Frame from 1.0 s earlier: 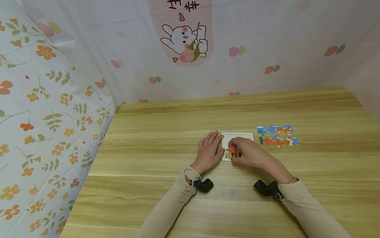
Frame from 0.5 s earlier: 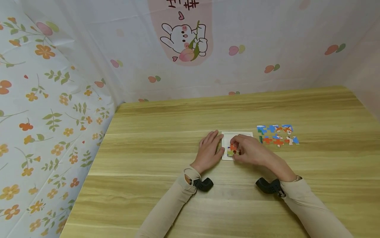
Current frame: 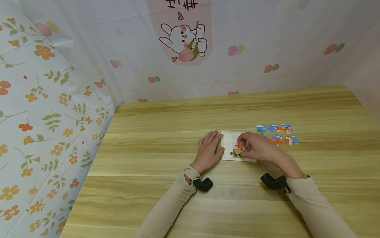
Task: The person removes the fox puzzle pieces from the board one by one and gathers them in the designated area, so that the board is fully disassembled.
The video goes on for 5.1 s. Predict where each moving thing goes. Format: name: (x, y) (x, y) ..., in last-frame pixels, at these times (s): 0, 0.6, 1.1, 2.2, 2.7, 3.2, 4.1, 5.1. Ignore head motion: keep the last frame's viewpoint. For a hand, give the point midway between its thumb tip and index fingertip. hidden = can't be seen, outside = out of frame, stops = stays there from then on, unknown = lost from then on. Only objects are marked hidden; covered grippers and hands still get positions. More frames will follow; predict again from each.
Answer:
orange and green corner puzzle piece: (239, 149) (241, 146) (256, 143) (274, 151) (281, 152) (278, 153) (266, 152) (266, 151)
right hand: (242, 149) (245, 147) (259, 145) (277, 151) (285, 154) (281, 154) (268, 154) (255, 150)

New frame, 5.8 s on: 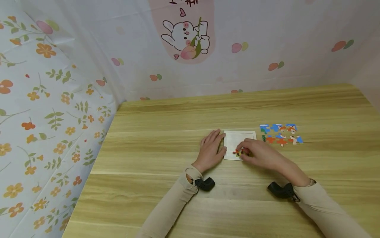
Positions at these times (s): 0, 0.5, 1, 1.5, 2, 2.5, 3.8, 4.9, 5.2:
puzzle piece with fox legs: (240, 153) (240, 153) (238, 153) (241, 153) (240, 153) (240, 153) (241, 154) (245, 150) (253, 144)
right hand: (241, 155) (241, 155) (242, 155) (250, 152) (247, 154) (248, 153) (247, 153) (253, 150) (262, 144)

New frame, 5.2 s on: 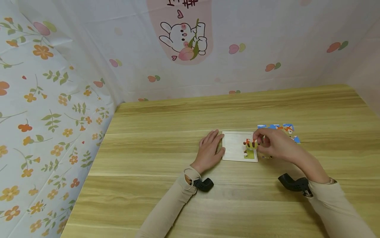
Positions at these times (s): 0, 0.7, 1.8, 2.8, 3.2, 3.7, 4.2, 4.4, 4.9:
puzzle piece with fox legs: (251, 144) (274, 140) (282, 153) (281, 154) (280, 154) (280, 153) (280, 154) (273, 154) (270, 154)
right hand: (260, 145) (283, 141) (292, 154) (291, 155) (290, 154) (290, 154) (286, 153) (280, 154) (275, 152)

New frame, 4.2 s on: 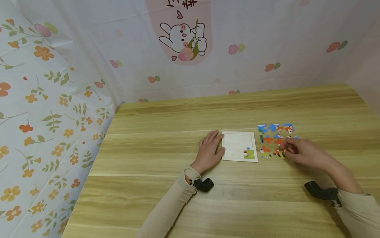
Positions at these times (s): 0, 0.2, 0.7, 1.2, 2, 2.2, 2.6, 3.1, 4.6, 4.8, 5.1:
puzzle piece with fox legs: (280, 153) (273, 154) (270, 154) (268, 154) hidden hidden hidden hidden hidden hidden hidden
right hand: (286, 153) (280, 153) (275, 152) (267, 152) (252, 156) stops

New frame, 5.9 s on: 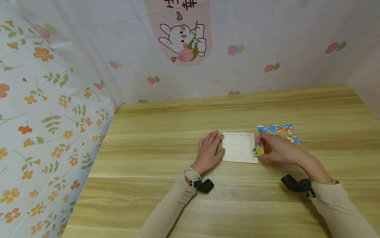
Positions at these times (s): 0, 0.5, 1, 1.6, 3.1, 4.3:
green corner puzzle piece with blue tab: (259, 151) (262, 153) (261, 153) (275, 146) (298, 154) (296, 150)
right hand: (262, 152) (265, 155) (264, 155) (279, 147) (303, 156) (298, 150)

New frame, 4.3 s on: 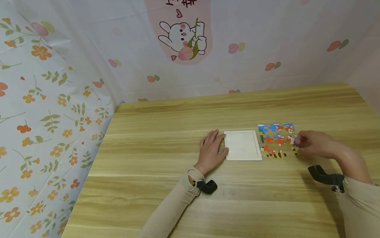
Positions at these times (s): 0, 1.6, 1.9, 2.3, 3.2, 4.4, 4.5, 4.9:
right hand: (299, 150) (277, 153) (280, 153) (281, 153) (283, 151) (290, 148) stops

